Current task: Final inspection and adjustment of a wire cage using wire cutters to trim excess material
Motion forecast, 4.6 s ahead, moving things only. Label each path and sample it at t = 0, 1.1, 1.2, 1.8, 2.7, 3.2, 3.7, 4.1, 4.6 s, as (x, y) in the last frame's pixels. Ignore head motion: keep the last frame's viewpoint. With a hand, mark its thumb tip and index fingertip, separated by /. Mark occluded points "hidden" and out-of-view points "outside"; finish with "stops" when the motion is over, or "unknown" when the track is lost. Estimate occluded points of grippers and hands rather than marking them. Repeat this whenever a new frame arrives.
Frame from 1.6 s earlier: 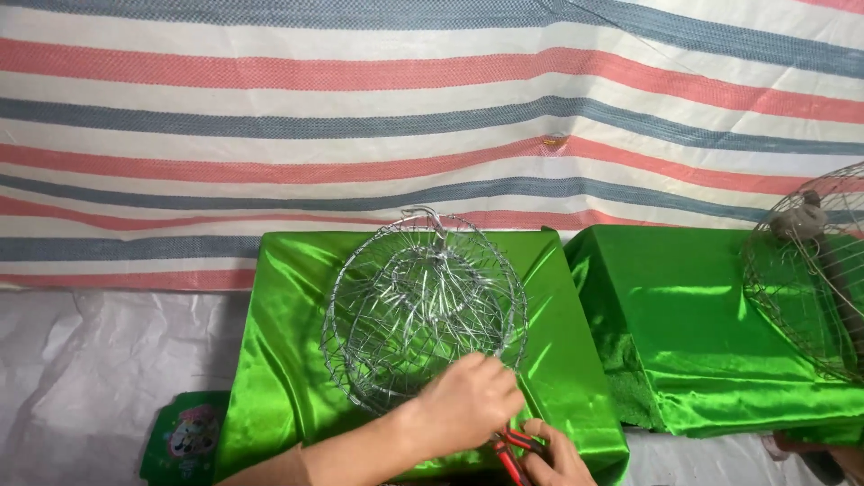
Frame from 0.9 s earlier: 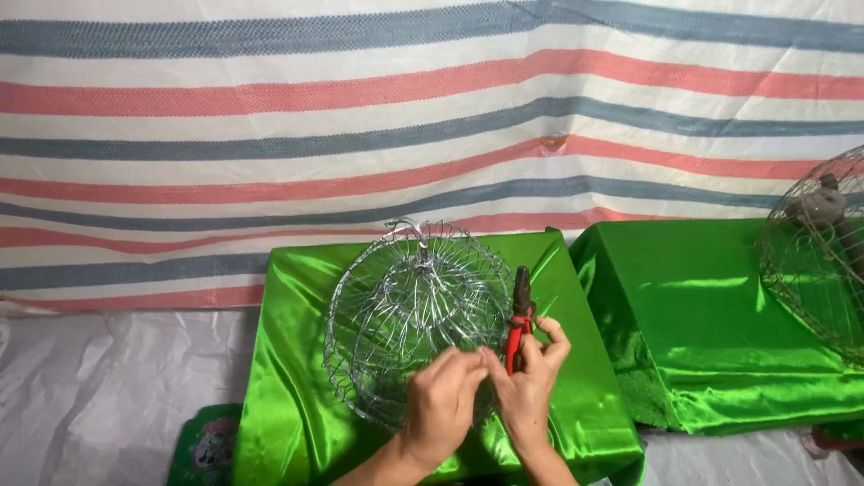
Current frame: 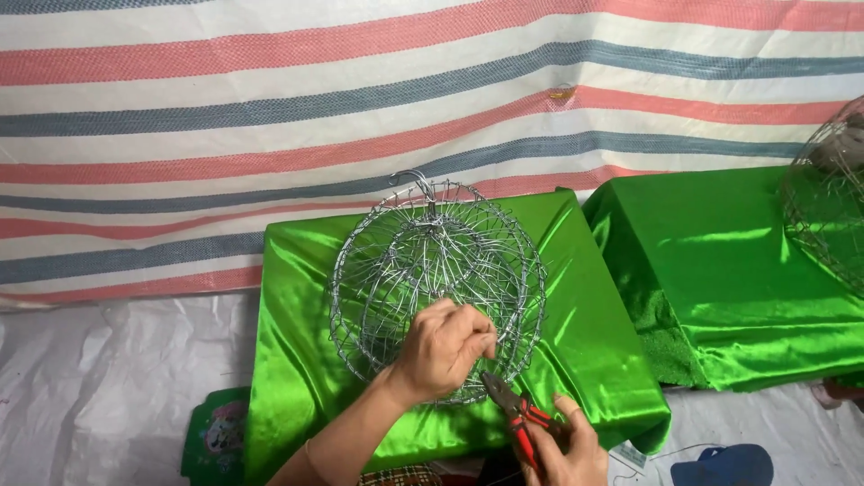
red-handled wire cutters: (518, 413) (516, 321) (512, 316) (537, 357) (512, 356) (545, 369) (553, 362) (552, 362) (542, 347)
silver wire cage with hook: (436, 290) (442, 288) (439, 283) (445, 282) (456, 276) (448, 280) (438, 285) (436, 286) (430, 288)
left hand: (490, 330)/(489, 344) (494, 347)/(493, 347) (495, 349)/(494, 345) (479, 346)/(490, 353) (499, 341)/(501, 345) (482, 329)/(489, 341) stops
right hand: (522, 443)/(529, 422) (481, 361)/(512, 327) (486, 355)/(512, 327) (516, 399)/(531, 364) (480, 368)/(502, 366) (546, 414)/(550, 374) (579, 404)/(545, 361) (580, 394)/(533, 349) (570, 358)/(529, 320)

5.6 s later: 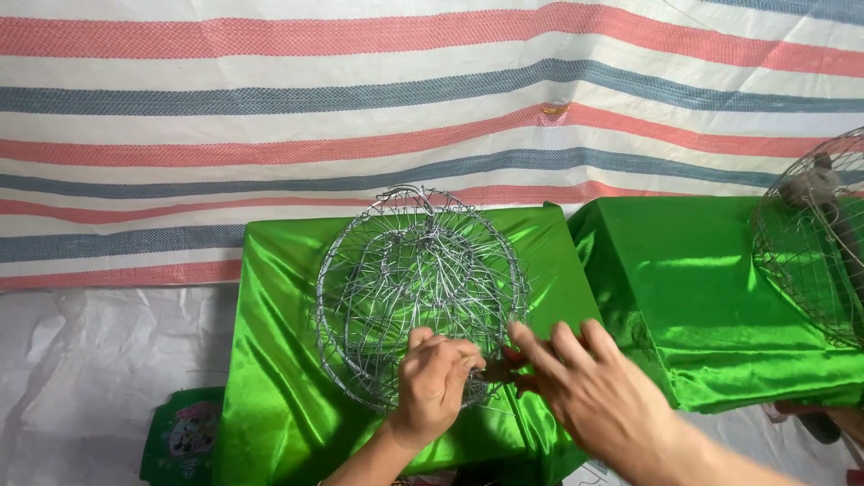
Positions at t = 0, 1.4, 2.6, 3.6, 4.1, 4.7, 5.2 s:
red-handled wire cutters: (513, 370) (548, 391) (545, 414) (504, 410) (501, 411) (569, 391) (565, 374)
silver wire cage with hook: (421, 298) (444, 300) (441, 309) (444, 301) (436, 301) (431, 301) (425, 305)
left hand: (471, 350)/(482, 357) (488, 340)/(497, 337) (474, 354)/(472, 352) (472, 348)/(467, 352) (473, 367)/(461, 349) (466, 364)/(466, 349) (462, 366)/(456, 334)
right hand: (551, 384)/(511, 362) (537, 419)/(539, 401) (549, 438)/(538, 423) (494, 443)/(480, 433) (495, 438)/(478, 422) (562, 417)/(551, 404) (528, 400)/(533, 394)

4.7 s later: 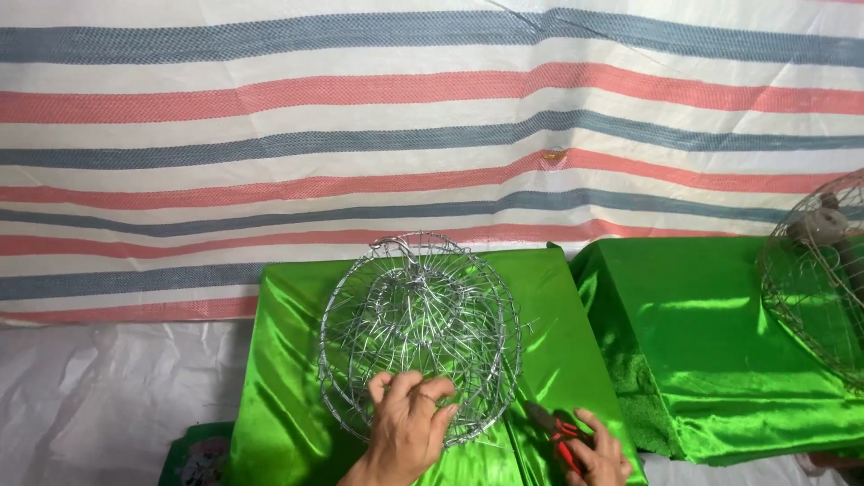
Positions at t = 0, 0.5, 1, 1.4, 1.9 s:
red-handled wire cutters: (560, 432) (551, 416) stops
left hand: (453, 402)/(451, 387) (450, 403)/(443, 371) (451, 396)/(450, 370) (447, 385)/(447, 349) (446, 383)/(445, 334)
right hand: (560, 458)/(549, 443) (523, 439)/(528, 433) (492, 432)/(495, 428) (463, 402)/(463, 395) (455, 403)/(466, 415)

